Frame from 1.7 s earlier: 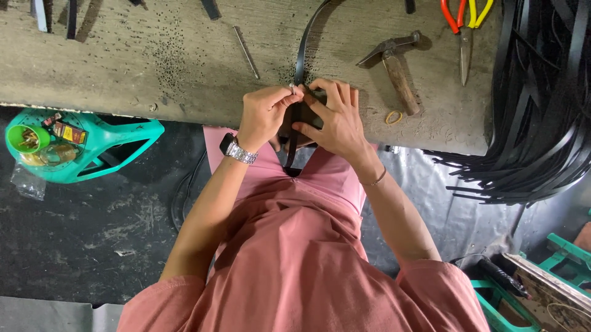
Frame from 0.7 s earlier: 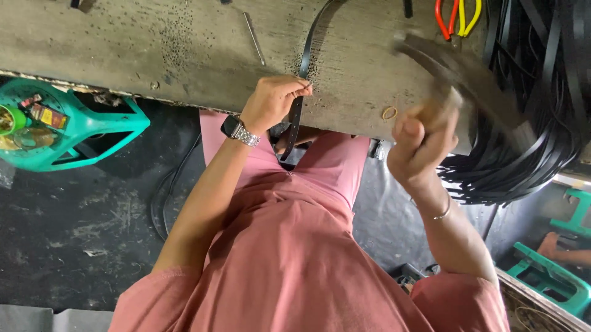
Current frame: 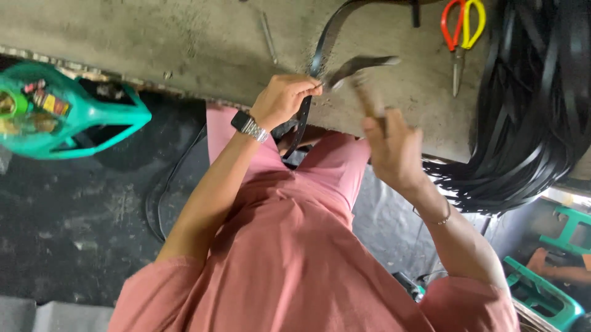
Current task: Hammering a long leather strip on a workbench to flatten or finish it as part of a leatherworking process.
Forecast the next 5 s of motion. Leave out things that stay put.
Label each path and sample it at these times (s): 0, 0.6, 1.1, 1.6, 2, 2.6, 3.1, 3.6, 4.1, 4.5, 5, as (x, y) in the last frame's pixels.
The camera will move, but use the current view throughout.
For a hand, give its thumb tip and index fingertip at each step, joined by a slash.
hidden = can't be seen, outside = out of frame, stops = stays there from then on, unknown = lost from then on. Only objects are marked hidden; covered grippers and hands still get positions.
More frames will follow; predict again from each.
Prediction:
wooden-handled hammer: (367, 92) (420, 102) (410, 90) (355, 94) (382, 105) (339, 117) (347, 96) (343, 101) (402, 73) (401, 79) (401, 79)
long black leather strip: (319, 53) (318, 54) (320, 49) (326, 43) (323, 42) (327, 40) (323, 40) (324, 38) stops
thin metal hole punch: (319, 86) (319, 85) (318, 86) (317, 86) (318, 83) (318, 85) (318, 87) (314, 83) (321, 86) (306, 69) (324, 46)
left hand: (313, 87)/(313, 97) (315, 86)/(314, 96) (317, 90)/(313, 99) (317, 91)/(310, 95) (317, 89)/(309, 95) (314, 90)/(309, 97) (317, 90)/(308, 97) (315, 90)/(302, 95) (322, 90)/(318, 93) (306, 65)/(309, 70) (325, 44)/(335, 50)
right hand: (368, 118)/(382, 134) (375, 123)/(379, 132) (382, 121)/(397, 125) (347, 125)/(362, 131) (353, 129)/(360, 135) (342, 139)/(352, 154) (335, 130)/(354, 136) (341, 134)/(357, 138) (362, 99)/(369, 89) (317, 112)/(319, 115) (317, 114)/(313, 103)

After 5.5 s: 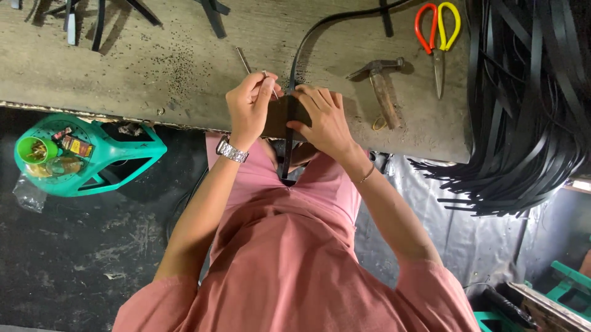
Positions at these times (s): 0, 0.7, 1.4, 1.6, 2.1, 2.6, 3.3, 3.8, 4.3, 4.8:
wooden-handled hammer: (382, 89) (382, 89) (382, 89) (382, 89) (383, 82) (370, 115) (315, 104) (323, 98) (335, 90) (362, 105)
thin metal hole punch: (271, 85) (286, 80) (290, 82) (293, 84) (295, 90) (297, 92) (297, 96) (296, 92) stops
left hand: (267, 78)/(274, 79) (288, 75)/(290, 79) (291, 78)/(294, 87) (296, 85)/(293, 89) (295, 92)/(294, 97) (296, 95)/(294, 100) (294, 95)/(292, 103) (295, 95)/(289, 104) (295, 92)/(295, 101) (294, 94)/(295, 98)
right hand: (284, 123)/(293, 97) (284, 123)/(298, 92) (285, 122)/(300, 94) (285, 123)/(299, 94) (379, 98)/(393, 91) (333, 116)/(346, 111) (309, 121)/(325, 123) (316, 120)/(334, 122) (323, 112)/(338, 120) (341, 119)/(349, 122)

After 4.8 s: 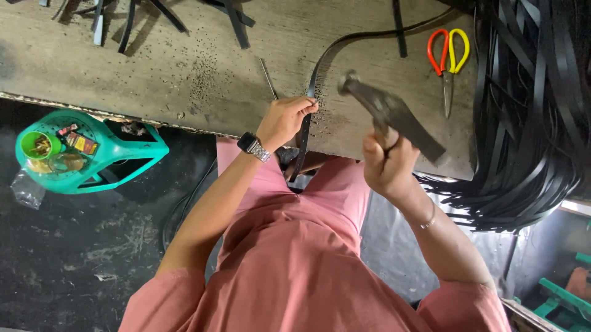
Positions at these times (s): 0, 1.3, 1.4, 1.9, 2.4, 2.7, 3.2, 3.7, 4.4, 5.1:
wooden-handled hammer: (386, 122) (355, 115) (344, 125) (374, 111) (399, 106) (399, 106) (399, 106) (399, 106) (399, 106) (406, 102)
thin metal hole punch: (314, 102) (317, 103) (317, 101) (316, 101) (315, 101) (305, 92) (302, 78) (305, 83) (307, 81) (319, 89)
left hand: (315, 107)/(315, 111) (315, 106)/(315, 111) (315, 105)/(314, 108) (318, 103)/(315, 107) (320, 105)/(316, 108) (306, 87)/(309, 95) (304, 73)/(307, 72) (306, 80)/(308, 83) (309, 78)/(310, 84) (318, 91)/(318, 97)
right hand: (366, 134)/(371, 137) (348, 144)/(352, 149) (343, 148)/(357, 154) (363, 129)/(377, 140) (314, 132)/(314, 122) (308, 132)/(307, 123) (306, 131)/(314, 111) (304, 131)/(315, 111) (304, 131)/(316, 112) (407, 120)/(415, 119)

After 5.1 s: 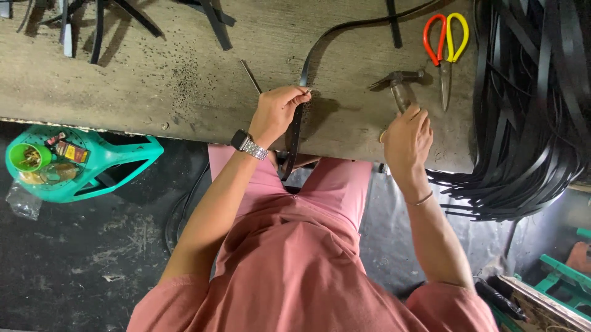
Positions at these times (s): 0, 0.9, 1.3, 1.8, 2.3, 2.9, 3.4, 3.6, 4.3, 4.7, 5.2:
wooden-handled hammer: (401, 98) (465, 130) (447, 120) (399, 88) (382, 96) stops
long black leather strip: (306, 65) (307, 63) (306, 62) (306, 62) (308, 62) (305, 68) (314, 71) (328, 73) (368, 64) (383, 62) (369, 60)
thin metal hole punch: (307, 92) (307, 92) (307, 92) (307, 91) (298, 86) (242, 79) (237, 90) stops
left hand: (306, 93)/(306, 100) (299, 100)/(308, 99) (300, 98)/(309, 97) (306, 94)/(306, 97) (303, 89)/(300, 92) (240, 80)/(229, 67) (260, 108)/(264, 104) (274, 116)/(285, 108) (311, 133)/(320, 147) (318, 133)/(326, 147) (320, 142)/(334, 138)
right hand: (402, 117)/(411, 115) (348, 135)/(363, 136) (386, 130)/(398, 123) (396, 108)/(408, 95) (295, 122)/(306, 118) (299, 114)/(309, 100) (303, 107)/(306, 97) (314, 112)/(313, 101) (345, 106)/(343, 106) (354, 105)/(351, 101) (359, 97)/(353, 91)

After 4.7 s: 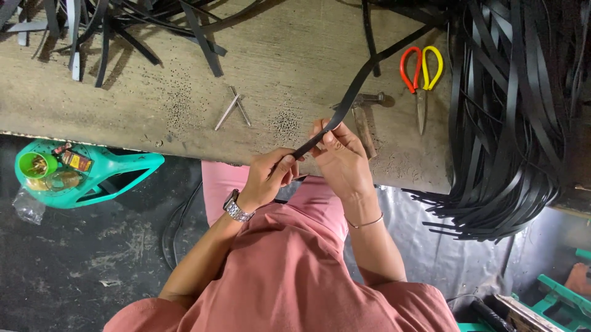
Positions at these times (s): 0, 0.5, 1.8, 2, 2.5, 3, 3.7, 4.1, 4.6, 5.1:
long black leather strip: (350, 95) (339, 92) (416, 115) (423, 124) (430, 129) (381, 100) (305, 87) (327, 90) (323, 93) (330, 94)
left hand: (293, 155)/(302, 168) (294, 163)/(309, 160) (277, 148)/(282, 143) (271, 154)/(277, 154) (275, 167)/(284, 166) (283, 152)/(284, 153) (290, 149)/(293, 147) (290, 148)/(293, 149) (284, 146)/(286, 145) (292, 151)/(291, 151)
right hand: (324, 132)/(322, 128) (331, 124)/(325, 119) (421, 112)/(414, 112) (430, 121)/(419, 129) (433, 129)/(423, 137) (382, 113)/(379, 119) (304, 142)/(301, 141) (304, 150)/(302, 151) (318, 137)/(306, 141) (306, 141)/(299, 152)

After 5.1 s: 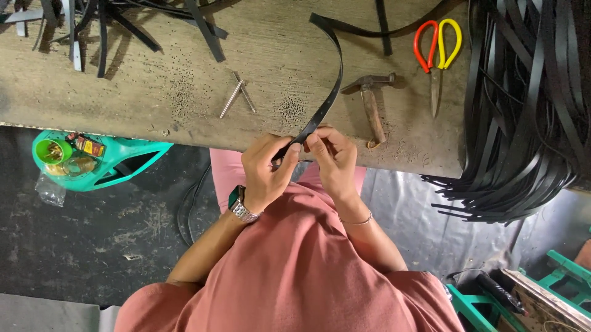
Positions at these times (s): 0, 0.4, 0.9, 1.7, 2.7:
long black leather strip: (337, 83) (335, 82) (335, 77) (277, 74) (280, 76)

